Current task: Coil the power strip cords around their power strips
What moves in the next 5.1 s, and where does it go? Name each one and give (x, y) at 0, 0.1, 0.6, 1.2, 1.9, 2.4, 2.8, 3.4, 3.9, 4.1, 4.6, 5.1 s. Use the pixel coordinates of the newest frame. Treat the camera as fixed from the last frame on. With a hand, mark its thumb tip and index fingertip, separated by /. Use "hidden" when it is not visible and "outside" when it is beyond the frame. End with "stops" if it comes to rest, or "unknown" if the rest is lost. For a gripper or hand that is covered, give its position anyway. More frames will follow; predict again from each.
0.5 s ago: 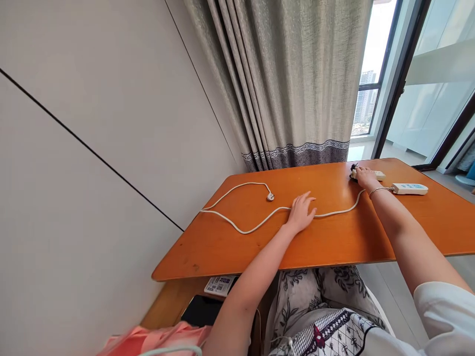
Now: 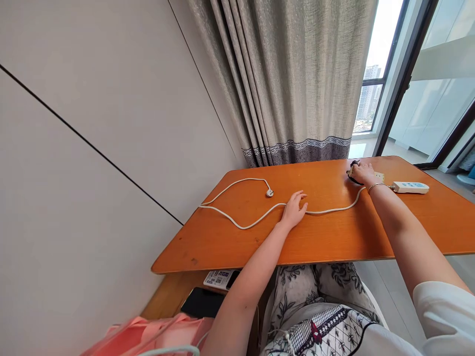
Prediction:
cream power strip with black cord: (370, 177) (358, 172) (314, 158) (398, 168) (421, 185) (434, 199) (428, 196) (429, 196) (430, 196) (429, 198) (380, 209) (342, 217)
white and blue power strip with white cord: (411, 187) (411, 187) (411, 187) (411, 187) (411, 187) (411, 187) (411, 187) (411, 187) (411, 187) (409, 189) (377, 192) (347, 200)
left hand: (305, 204)/(307, 197) (306, 204)/(307, 195) (309, 203)/(300, 188) (259, 168)/(251, 156) (233, 167)/(232, 170) (235, 180)/(235, 183) (247, 187)/(248, 188) (280, 196)/(280, 191) (283, 210)/(284, 202) (288, 205)/(285, 199) (291, 184)/(285, 185) (304, 196)/(315, 172)
right hand: (352, 173)/(353, 168) (345, 172)/(347, 165) (308, 171)/(311, 148) (384, 173)/(397, 151) (415, 189)/(418, 172) (420, 202)/(407, 190) (422, 197)/(407, 191) (321, 213)/(316, 199) (311, 202)/(313, 204) (309, 185)/(310, 188) (291, 88)/(296, 107) outside/(275, 33)

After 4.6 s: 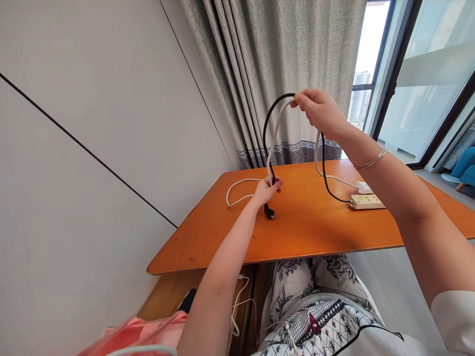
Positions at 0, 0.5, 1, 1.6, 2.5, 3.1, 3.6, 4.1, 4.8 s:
cream power strip with black cord: (368, 202) (335, 210) (330, 209) (304, 219) (294, 212) (290, 207) (296, 208) (314, 234) (316, 230)
white and blue power strip with white cord: (366, 188) (339, 196) (313, 198) (294, 207) hidden hidden hidden hidden (306, 210)
left hand: (286, 181)/(281, 183) (300, 191)/(309, 170) (317, 201)/(312, 205) (290, 196)/(285, 203) (263, 175)/(268, 185) (260, 171)/(267, 182) (279, 171)/(285, 186) (280, 173)/(301, 188) (295, 172)/(304, 191)
right hand: (286, 94)/(291, 110) (282, 9)/(273, 49) (339, 5)/(326, 26) (378, 105)/(376, 111) (360, 188)/(356, 189) (355, 211)/(348, 211) (335, 245)/(317, 236) (287, 182)/(283, 183) (338, 247)/(330, 253)

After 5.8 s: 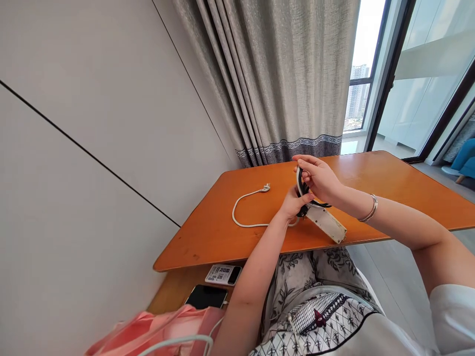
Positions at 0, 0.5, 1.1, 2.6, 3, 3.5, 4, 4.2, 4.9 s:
left hand: (315, 193)/(310, 190) (316, 194)/(314, 189) (317, 200)/(318, 197) (323, 202)/(312, 200) (315, 203)/(311, 202) (313, 190)/(308, 204) (322, 203)/(310, 201) stops
right hand: (294, 158)/(293, 157) (308, 174)/(295, 162) (308, 176)/(301, 178) (301, 162)/(309, 171) (320, 175)/(314, 173) (316, 166)/(320, 172) (308, 168)/(315, 170) (310, 165)/(317, 169) (318, 158)/(324, 167)

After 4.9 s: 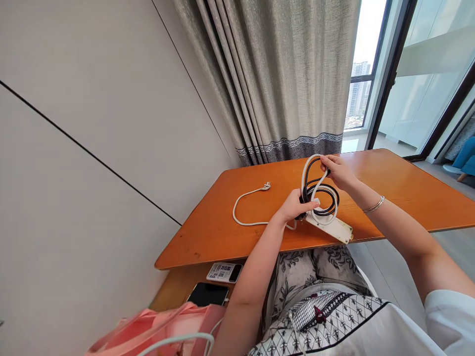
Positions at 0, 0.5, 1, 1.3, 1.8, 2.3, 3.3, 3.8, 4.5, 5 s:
cream power strip with black cord: (330, 226) (327, 221) (325, 222) (320, 220) (324, 210) (321, 207) (321, 214) (322, 210) (327, 215) (320, 228)
white and blue power strip with white cord: hidden (315, 206) (312, 202) (311, 203) hidden hidden hidden hidden hidden (312, 216)
left hand: (322, 205)/(311, 202) (312, 195)/(306, 195) (304, 189)/(302, 193) (301, 186)/(300, 190) (302, 185)/(299, 191) (305, 188)/(304, 187) (318, 199)/(321, 193) (315, 192)/(320, 191) (319, 198)/(314, 198) (304, 180)/(305, 174)
right hand: (317, 157)/(324, 166) (312, 189)/(315, 192) (319, 181)/(323, 180) (320, 184)/(328, 181) (313, 197)/(318, 190) (320, 199)/(318, 194) (329, 190)/(333, 183) (324, 193)/(335, 180) (327, 189)/(324, 177) (311, 208)/(318, 188)

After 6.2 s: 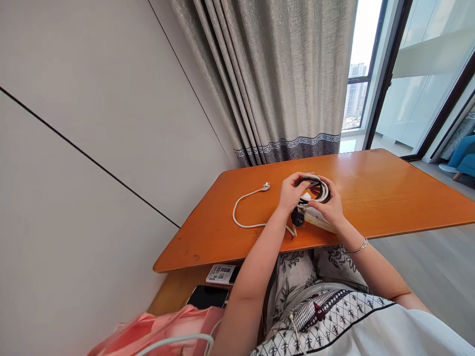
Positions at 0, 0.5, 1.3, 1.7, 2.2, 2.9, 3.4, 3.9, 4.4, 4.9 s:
cream power strip with black cord: (319, 220) (327, 220) (327, 220) (326, 215) (315, 208) (276, 195) (244, 196) (229, 199) (222, 206) (224, 206)
white and blue power strip with white cord: (313, 209) (316, 208) (323, 208) (327, 208) (298, 202) (268, 196) (237, 192) (220, 196) (211, 208) (209, 211)
left hand: (312, 180)/(311, 178) (312, 184)/(309, 180) (321, 205)/(315, 183) (306, 216)/(309, 185) (318, 222)/(312, 198) (273, 194)/(274, 192) (243, 194)/(240, 196) (232, 199)/(220, 196) (249, 196)/(237, 182) (296, 198)/(291, 193)
right hand: (306, 201)/(316, 178) (313, 183)/(313, 183) (317, 177)/(317, 177) (326, 159)/(326, 161) (337, 155)/(336, 158) (306, 161)/(305, 154) (294, 198)/(293, 194) (296, 199)/(294, 197) (295, 199)/(293, 197) (303, 200)/(303, 192)

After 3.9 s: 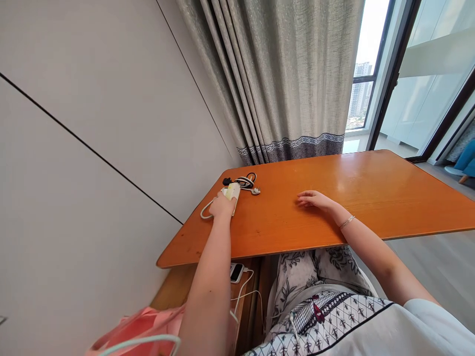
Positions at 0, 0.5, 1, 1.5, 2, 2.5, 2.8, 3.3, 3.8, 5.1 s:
cream power strip with black cord: (232, 198) (225, 205) stops
white and blue power strip with white cord: (223, 195) (214, 206) (212, 209) (212, 209) (212, 209) (212, 209) (212, 209) (212, 209) (212, 209) (216, 201)
left hand: (234, 197)/(223, 194) (252, 195)/(240, 181) (299, 199)/(294, 193) (297, 199)/(293, 193) (297, 199)/(293, 193) (297, 200)/(293, 193) (297, 199)/(294, 194) (297, 200)/(293, 194) (297, 200)/(293, 194) (232, 201)/(220, 198)
right hand: (299, 199)/(297, 197) (298, 199)/(296, 197) (306, 201)/(306, 192) (304, 205)/(305, 197) unknown

